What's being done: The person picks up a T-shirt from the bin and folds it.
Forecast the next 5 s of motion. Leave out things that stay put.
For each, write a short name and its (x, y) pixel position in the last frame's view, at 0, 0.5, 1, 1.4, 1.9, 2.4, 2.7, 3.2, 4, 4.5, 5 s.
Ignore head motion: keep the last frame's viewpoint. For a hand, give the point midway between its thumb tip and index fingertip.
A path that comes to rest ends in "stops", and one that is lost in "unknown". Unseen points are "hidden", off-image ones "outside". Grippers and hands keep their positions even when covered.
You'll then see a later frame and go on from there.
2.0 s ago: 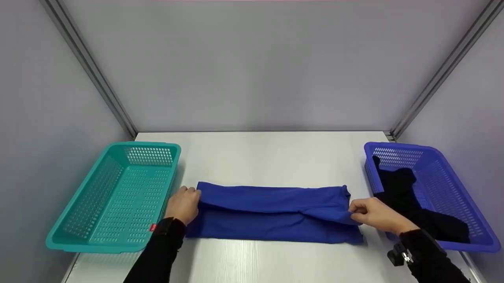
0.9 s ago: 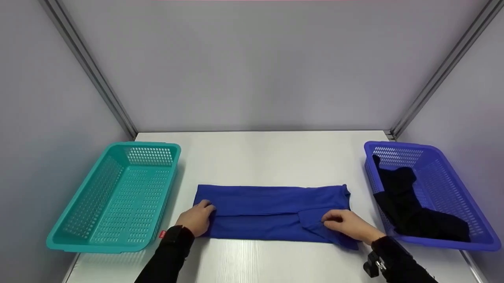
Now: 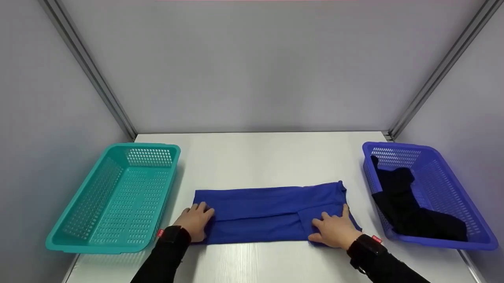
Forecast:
blue T-shirt: (273, 215) (272, 206) (269, 203) (264, 202) (268, 194) (269, 183) (273, 170) (269, 171) (267, 179) stops
left hand: (206, 224) (211, 230) (233, 232) (252, 236) (270, 233) (259, 209) (252, 211) (250, 210) (243, 216) (247, 216) (247, 213)
right hand: (311, 231) (303, 214) (285, 211) (265, 211) (276, 191) (264, 222) (275, 204) (267, 209) (273, 224) (283, 220) (289, 215)

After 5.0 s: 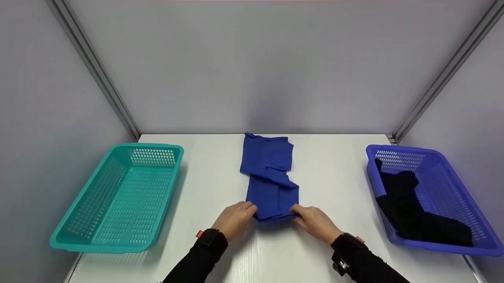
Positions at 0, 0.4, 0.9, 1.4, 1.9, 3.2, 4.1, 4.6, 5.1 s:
blue T-shirt: (269, 178) (269, 173) (268, 179) (269, 179) (270, 181) (270, 193) stops
left hand: (249, 215) (254, 201) (260, 201) (258, 202) (254, 201) (261, 192) (255, 180) (242, 185) (247, 220)
right hand: (292, 218) (300, 205) (304, 204) (304, 204) (299, 198) (296, 192) (289, 179) (293, 183) (283, 218)

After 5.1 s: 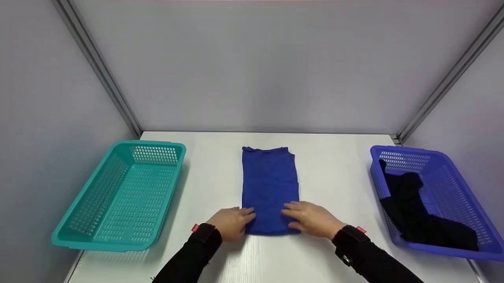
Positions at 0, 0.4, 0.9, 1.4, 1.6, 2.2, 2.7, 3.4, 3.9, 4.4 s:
blue T-shirt: (270, 192) (270, 192) (270, 193) (270, 193) (270, 193) (267, 196) (271, 220) (268, 213) stops
left hand: (249, 220) (242, 228) (240, 229) (239, 229) (238, 229) (235, 227) (236, 226) (236, 193) (235, 192) unknown
right hand: (285, 218) (289, 231) (296, 228) (301, 227) (303, 227) (306, 220) (305, 215) (294, 185) (289, 187) (289, 186)

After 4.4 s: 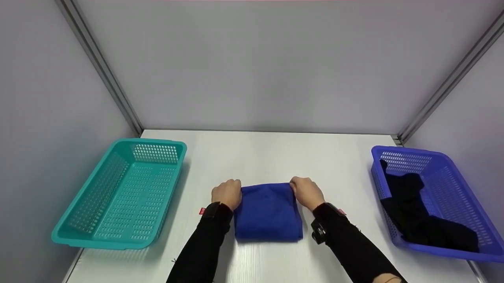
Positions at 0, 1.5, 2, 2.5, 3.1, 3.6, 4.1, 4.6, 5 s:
right hand: (289, 186) (296, 232) (297, 235) (299, 242) (285, 202) (290, 201) (289, 204) (290, 201) (293, 199)

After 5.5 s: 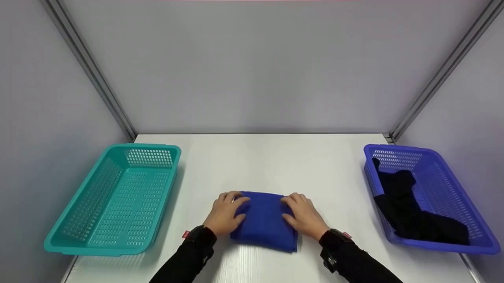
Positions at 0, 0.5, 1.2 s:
left hand: (245, 207) (245, 225) (249, 235)
right hand: (281, 207) (277, 228) (274, 231)

